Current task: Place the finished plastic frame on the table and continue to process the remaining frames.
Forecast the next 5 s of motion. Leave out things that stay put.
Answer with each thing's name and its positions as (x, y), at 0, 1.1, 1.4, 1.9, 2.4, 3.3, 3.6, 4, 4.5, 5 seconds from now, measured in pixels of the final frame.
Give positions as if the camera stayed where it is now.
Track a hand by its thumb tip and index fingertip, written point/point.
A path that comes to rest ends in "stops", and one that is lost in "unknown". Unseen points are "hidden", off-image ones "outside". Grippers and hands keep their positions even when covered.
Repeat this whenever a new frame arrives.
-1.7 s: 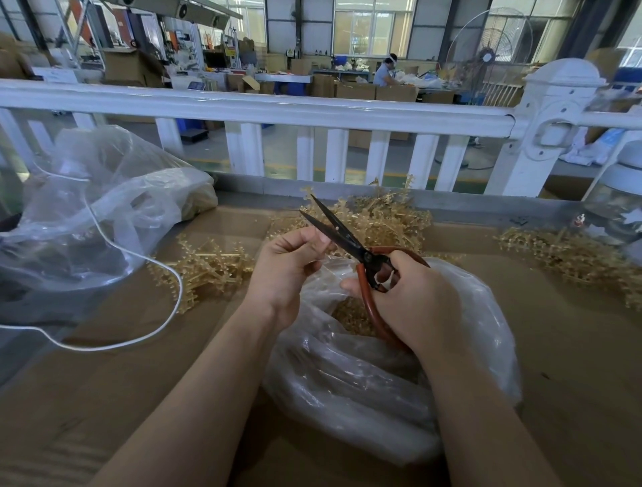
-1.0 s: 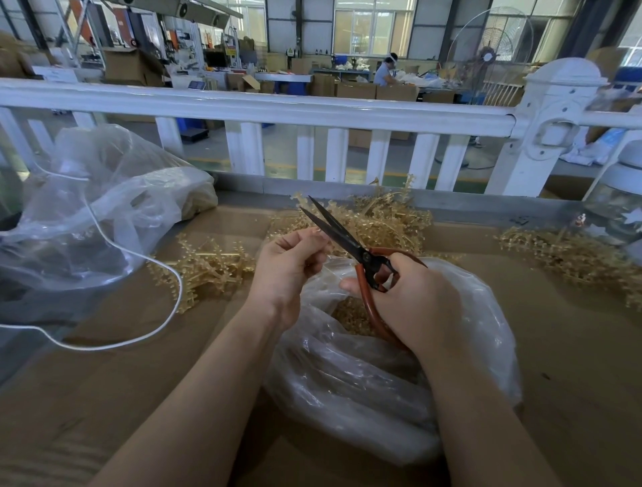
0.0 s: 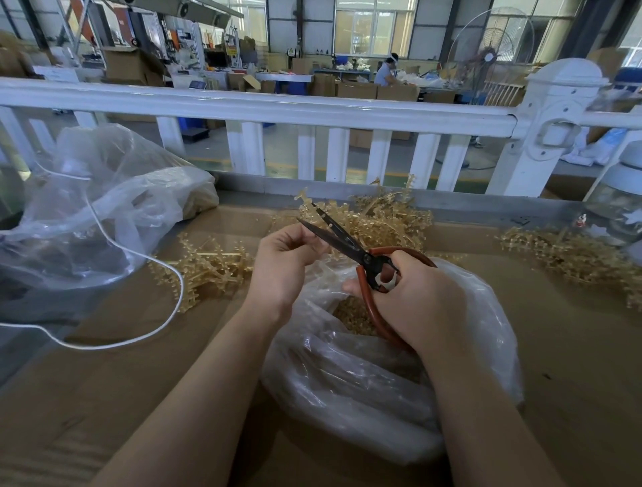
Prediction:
red-handled scissors: (368, 260) (371, 260) (370, 260) (368, 260) (368, 259) (367, 264) (386, 245) (386, 243) (373, 247) (370, 258)
gold plastic branch frame: (319, 229) (313, 225) (319, 231) (325, 234) (325, 234) (291, 231) (340, 243) (345, 242) (328, 233) (330, 231)
left hand: (322, 246)/(332, 243) (319, 238)/(317, 241) (328, 248)/(332, 246) (329, 247)/(338, 248) (331, 244)/(338, 248) (300, 240)/(307, 241) (350, 253)/(351, 255) (360, 252)/(351, 249) (334, 240)/(328, 244) (331, 243)/(334, 248)
right hand: (343, 279)/(379, 279) (345, 274)/(381, 277) (346, 274)/(380, 277) (343, 279)/(384, 284) (342, 277)/(388, 288) (353, 272)/(367, 290) (363, 255)/(364, 276) (362, 262)/(366, 271) (345, 265)/(368, 268) (343, 279)/(375, 268)

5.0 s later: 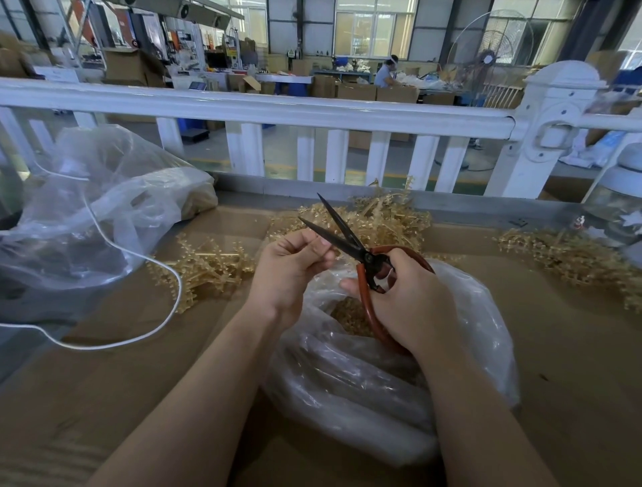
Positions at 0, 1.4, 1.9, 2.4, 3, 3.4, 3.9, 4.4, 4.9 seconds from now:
red-handled scissors: (367, 258) (365, 257) (366, 257) (367, 257) (368, 258) (367, 259) (366, 257) (369, 253) (385, 243)
gold plastic branch frame: (327, 231) (332, 233) (332, 235) (328, 238) (328, 246) (329, 247) (329, 246) (335, 242) (345, 253)
left hand: (328, 243)/(332, 248) (332, 244)/(334, 246) (335, 247)/(340, 244) (317, 232)/(326, 234) (316, 238)/(330, 234) (320, 240)/(333, 238) (322, 239)/(334, 237) (320, 239)/(327, 237) (321, 247)/(331, 249)
right hand: (340, 279)/(372, 269) (340, 279)/(373, 277) (340, 278)/(371, 278) (341, 275)/(377, 281) (343, 275)/(378, 276) (342, 277)/(377, 281) (344, 277)/(378, 284) (344, 273)/(368, 281) (362, 262)/(371, 267)

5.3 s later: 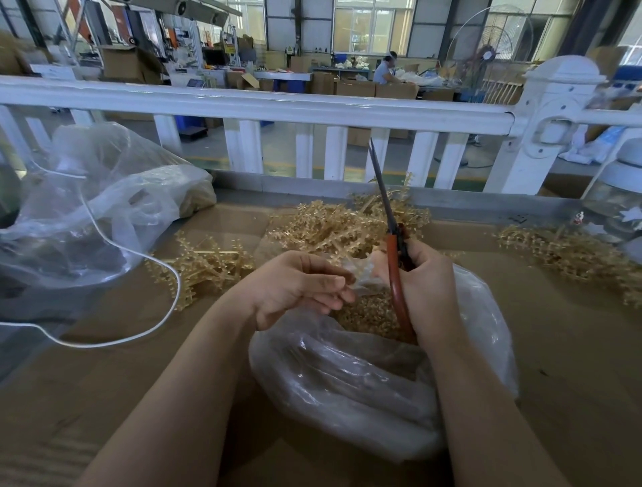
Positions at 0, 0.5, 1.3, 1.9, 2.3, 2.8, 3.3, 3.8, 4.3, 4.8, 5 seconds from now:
red-handled scissors: (393, 235) (386, 237) (366, 254) (365, 254) (367, 250) (367, 250) (366, 251) (369, 249) (395, 238) (386, 239) (386, 241)
gold plastic branch frame: (357, 253) (300, 195) (300, 208) (301, 210) (307, 209) (310, 208) (310, 209) (305, 213) (361, 235) (352, 236) (349, 246)
left hand: (345, 285)/(353, 280) (314, 227)/(318, 210) (325, 232)/(327, 222) (326, 231)/(327, 221) (331, 239)/(333, 227) (334, 240)/(338, 227) (336, 239)/(338, 226) (328, 234)/(318, 224) (367, 272)/(343, 254) (350, 231)/(322, 212) (368, 252)/(360, 247)
right hand: (368, 252)/(375, 256) (359, 251)/(373, 260) (341, 273)/(367, 266) (340, 274)/(368, 270) (342, 272)/(373, 272) (341, 273)/(369, 267) (344, 272)/(366, 268) (344, 267)/(369, 278) (366, 249)/(370, 262) (357, 257)/(361, 263) (354, 253)/(356, 262)

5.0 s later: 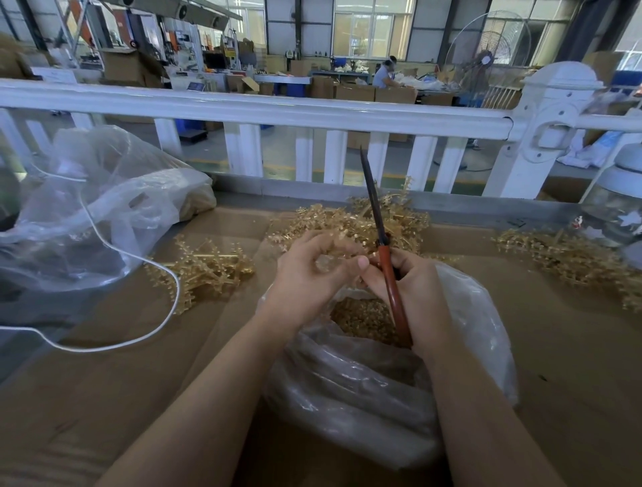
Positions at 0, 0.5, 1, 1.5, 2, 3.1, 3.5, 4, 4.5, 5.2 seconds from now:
red-handled scissors: (384, 246) (393, 243) (384, 244) (363, 261) (361, 266) (359, 267) (360, 265) (361, 267) stops
gold plastic branch frame: (347, 251) (352, 253) (338, 274) (315, 266) (311, 265) (309, 266) (310, 267) (299, 271) (294, 272) (296, 276)
left hand: (367, 257)/(358, 252) (358, 259)/(356, 261) (356, 255)/(356, 265) (317, 242)/(324, 241) (314, 247)/(329, 239) (315, 245)/(309, 230) (322, 250)/(309, 228) (315, 246)/(321, 239) (312, 252)/(317, 243) (313, 253)/(321, 250)
right hand: (352, 258)/(355, 267) (361, 258)/(363, 266) (353, 263)/(356, 273) (336, 282)/(361, 269) (335, 285)/(363, 274) (332, 287)/(356, 282) (333, 286)/(360, 278) (337, 286)/(362, 285) stops

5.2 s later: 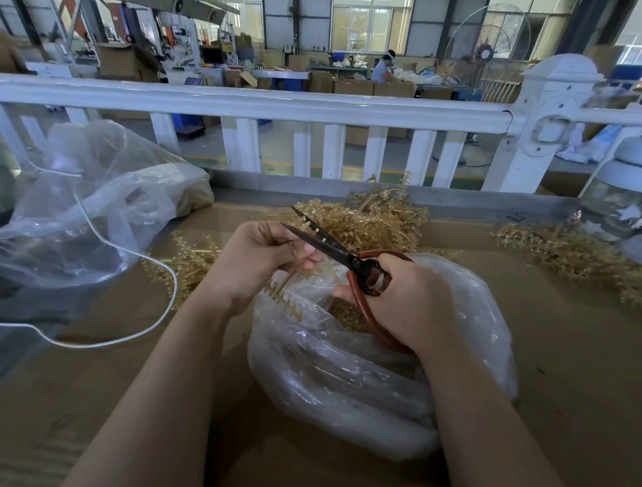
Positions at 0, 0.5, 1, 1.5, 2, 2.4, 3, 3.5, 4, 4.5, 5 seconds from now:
red-handled scissors: (356, 264) (357, 264) (355, 265) (358, 261) (359, 260) (361, 258) stops
gold plastic branch frame: (295, 271) (295, 272) (293, 270) (304, 274) (308, 271) (312, 271) (317, 272) (321, 271) (323, 270) (322, 268) (343, 269)
left hand: (312, 248)/(320, 244) (313, 247)/(316, 249) (305, 245)/(313, 241) (323, 252)/(329, 248) (311, 234)/(325, 236) (321, 239)/(330, 240) (322, 238)/(332, 246) (326, 241)/(337, 243) (330, 241)/(345, 240) (322, 237)/(332, 244) (340, 250)/(341, 262)
right hand: (331, 282)/(356, 278) (333, 283)/(354, 277) (340, 276)/(354, 277) (351, 268)/(358, 276) (349, 269)/(372, 290) (354, 270)/(372, 279) (356, 269)/(372, 283) (356, 267)/(376, 283) (357, 268)/(376, 285) (357, 265)/(375, 285) (347, 272)/(353, 279)

